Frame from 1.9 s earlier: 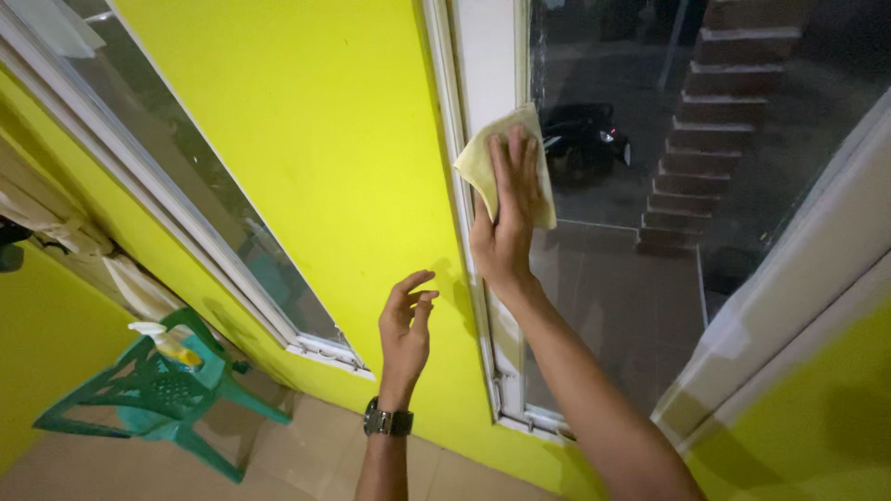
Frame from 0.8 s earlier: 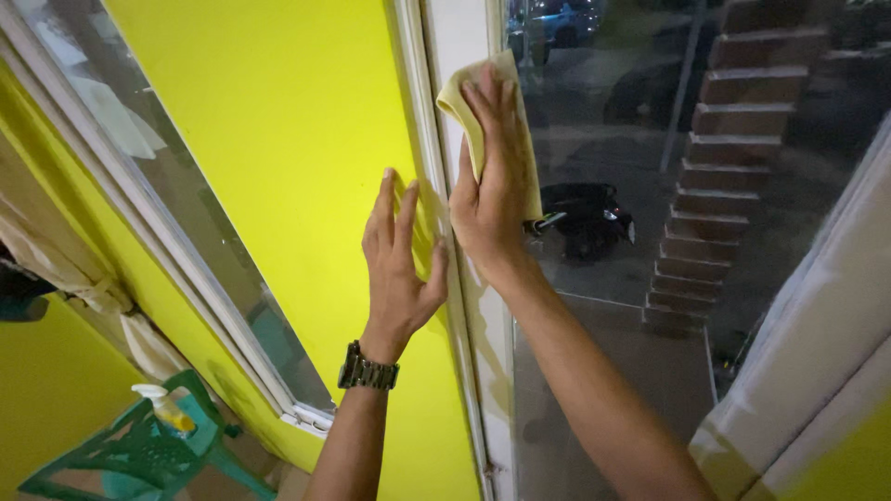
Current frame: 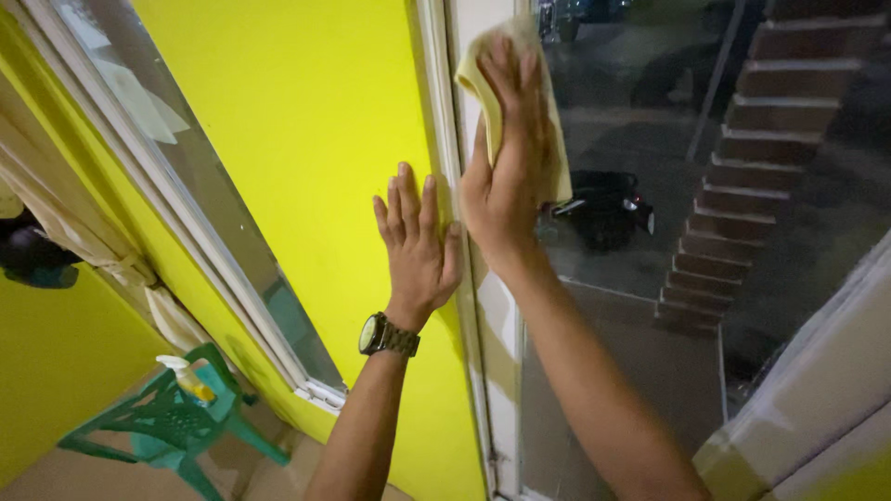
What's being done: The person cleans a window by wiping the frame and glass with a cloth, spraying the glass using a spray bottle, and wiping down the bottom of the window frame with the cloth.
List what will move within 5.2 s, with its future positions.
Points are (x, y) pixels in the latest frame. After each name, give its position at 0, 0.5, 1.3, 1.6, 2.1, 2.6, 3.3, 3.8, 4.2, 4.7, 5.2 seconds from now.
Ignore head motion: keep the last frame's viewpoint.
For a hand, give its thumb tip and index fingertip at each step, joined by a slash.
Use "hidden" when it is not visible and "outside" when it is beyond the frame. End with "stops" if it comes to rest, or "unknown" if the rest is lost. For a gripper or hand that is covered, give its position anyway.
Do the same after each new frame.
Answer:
pale yellow cleaning cloth: (515, 100) (500, 159) (489, 129) (491, 174) (487, 108) (492, 165) (488, 152) (483, 128) (480, 138) (483, 153) (481, 166)
left hand: (453, 227)/(427, 180) (440, 219)/(420, 177) (435, 226)/(417, 186) (436, 222)/(419, 182) (436, 222)/(419, 184) (437, 224)/(421, 184) stops
right hand: (487, 118)/(493, 69) (475, 183)/(474, 138) (467, 150)/(460, 99) (467, 189)/(463, 144) (476, 135)/(457, 76) (472, 191)/(463, 139) (468, 174)/(458, 122) (467, 154)/(446, 96) (465, 169)/(443, 111) (460, 170)/(448, 121) (462, 185)/(448, 136)

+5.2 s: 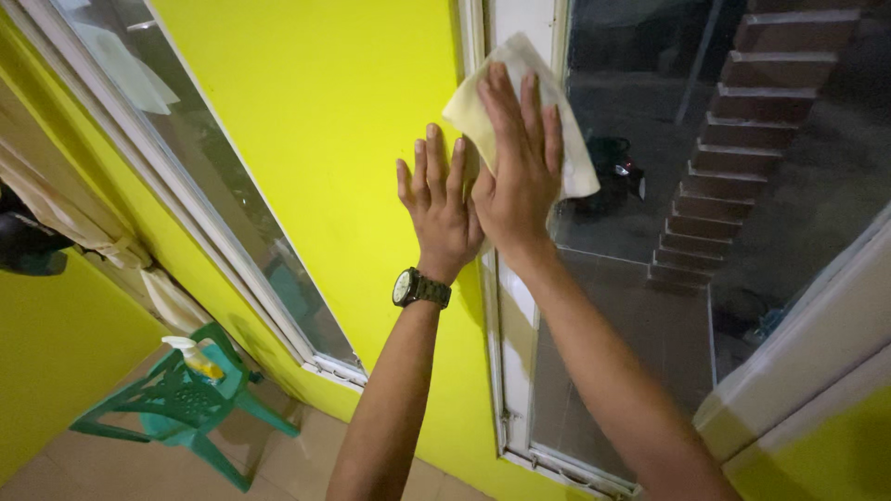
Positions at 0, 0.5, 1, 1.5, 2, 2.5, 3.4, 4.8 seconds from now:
pale yellow cleaning cloth: (521, 117) (520, 92) (519, 132) (524, 102) (524, 161) (519, 106) (510, 120) outside
right hand: (499, 139)/(488, 86) (488, 118)/(483, 60) (488, 151)/(488, 106) (494, 125)/(485, 72) (494, 182)/(490, 135) (491, 128)/(485, 73) (483, 140)/(483, 84) (532, 10)/outside

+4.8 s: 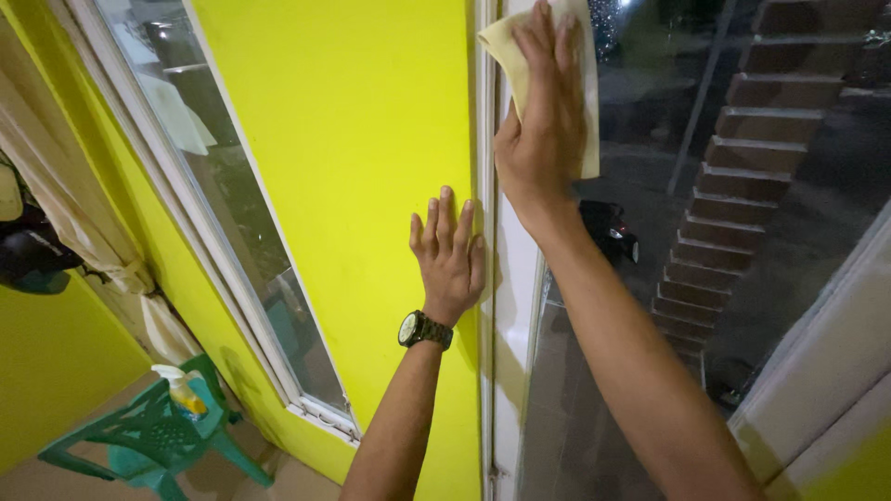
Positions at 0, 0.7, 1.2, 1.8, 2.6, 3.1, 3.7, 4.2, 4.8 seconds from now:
pale yellow cleaning cloth: (546, 72) (525, 120) (525, 116) (521, 101) (537, 127) (544, 120) (523, 120) (514, 116) (519, 87)
left hand: (475, 237)/(467, 202) (472, 188)/(461, 141) (470, 191)/(467, 143) (473, 193)/(471, 145) (474, 192)/(469, 146) (476, 186)/(467, 145) (480, 191)/(467, 145) stops
right hand: (531, 95)/(521, 32) (512, 148)/(494, 86) (500, 138)/(492, 86) (499, 122)/(491, 60) (492, 121)/(497, 89) (486, 100)/(490, 87) (490, 131)/(493, 78) (494, 132)/(480, 77) (499, 113)/(485, 50)

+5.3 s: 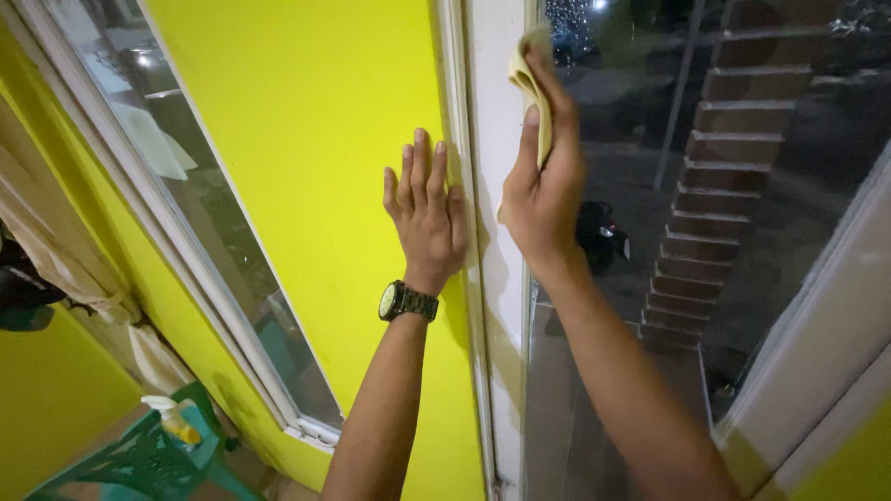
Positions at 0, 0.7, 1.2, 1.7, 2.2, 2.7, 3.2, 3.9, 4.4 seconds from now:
pale yellow cleaning cloth: (530, 100) (525, 114) (545, 105) (485, 54) (483, 94) (498, 153) (503, 221) (515, 288) (563, 219)
left hand: (451, 189)/(438, 145) (455, 190)/(440, 144) (455, 189)/(438, 147) (454, 191)/(440, 148) (452, 217)/(443, 166) (450, 262)/(453, 219) (469, 321)/(472, 287) (477, 366)/(482, 337) (458, 347)/(458, 318)
right hand: (527, 120)/(531, 70) (509, 143)/(503, 87) (539, 144)/(547, 94) (471, 83)/(453, 13) (478, 122)/(455, 67) (497, 190)/(476, 138) (504, 260)/(483, 214) (506, 312)/(488, 278) (551, 249)/(559, 210)

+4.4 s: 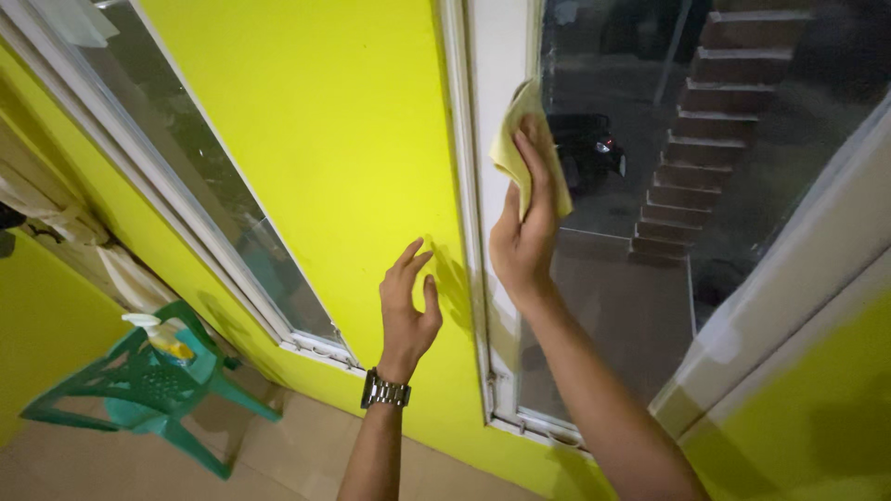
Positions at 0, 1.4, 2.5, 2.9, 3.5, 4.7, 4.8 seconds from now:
pale yellow cleaning cloth: (529, 149) (506, 197) (522, 171) (499, 181) (525, 156) (525, 155) (525, 166)
left hand: (430, 280)/(428, 252) (468, 256)/(463, 216) stops
right hand: (517, 181)/(524, 139) (505, 223)/(501, 187) (509, 207)/(515, 169) (479, 210)/(478, 166) (503, 184)/(517, 138) (508, 179)/(515, 141) (511, 191)/(513, 155)

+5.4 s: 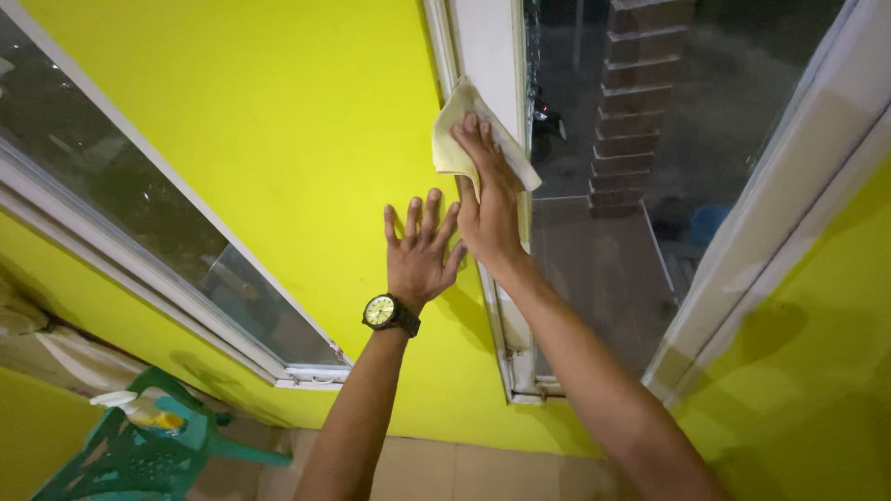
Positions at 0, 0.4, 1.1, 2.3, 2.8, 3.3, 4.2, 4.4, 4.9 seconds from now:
pale yellow cleaning cloth: (477, 139) (479, 184) (490, 139) (537, 171) (510, 146) (523, 178) (531, 212) (544, 202) (507, 168)
left hand: (465, 242)/(456, 205) (465, 241)/(454, 209) (468, 255)/(441, 214) (454, 245)/(438, 217) (453, 248)/(437, 224) (455, 246)/(439, 221) (457, 244)/(443, 219) (458, 243)/(441, 216) (452, 244)/(435, 219)
right hand: (463, 174)/(459, 131) (476, 210)/(470, 178) (473, 173)/(485, 116) (542, 194)/(532, 160) (494, 182)/(502, 127) (517, 207)/(509, 161) (545, 229)/(524, 213) (555, 212)/(533, 199) (490, 196)/(498, 147)

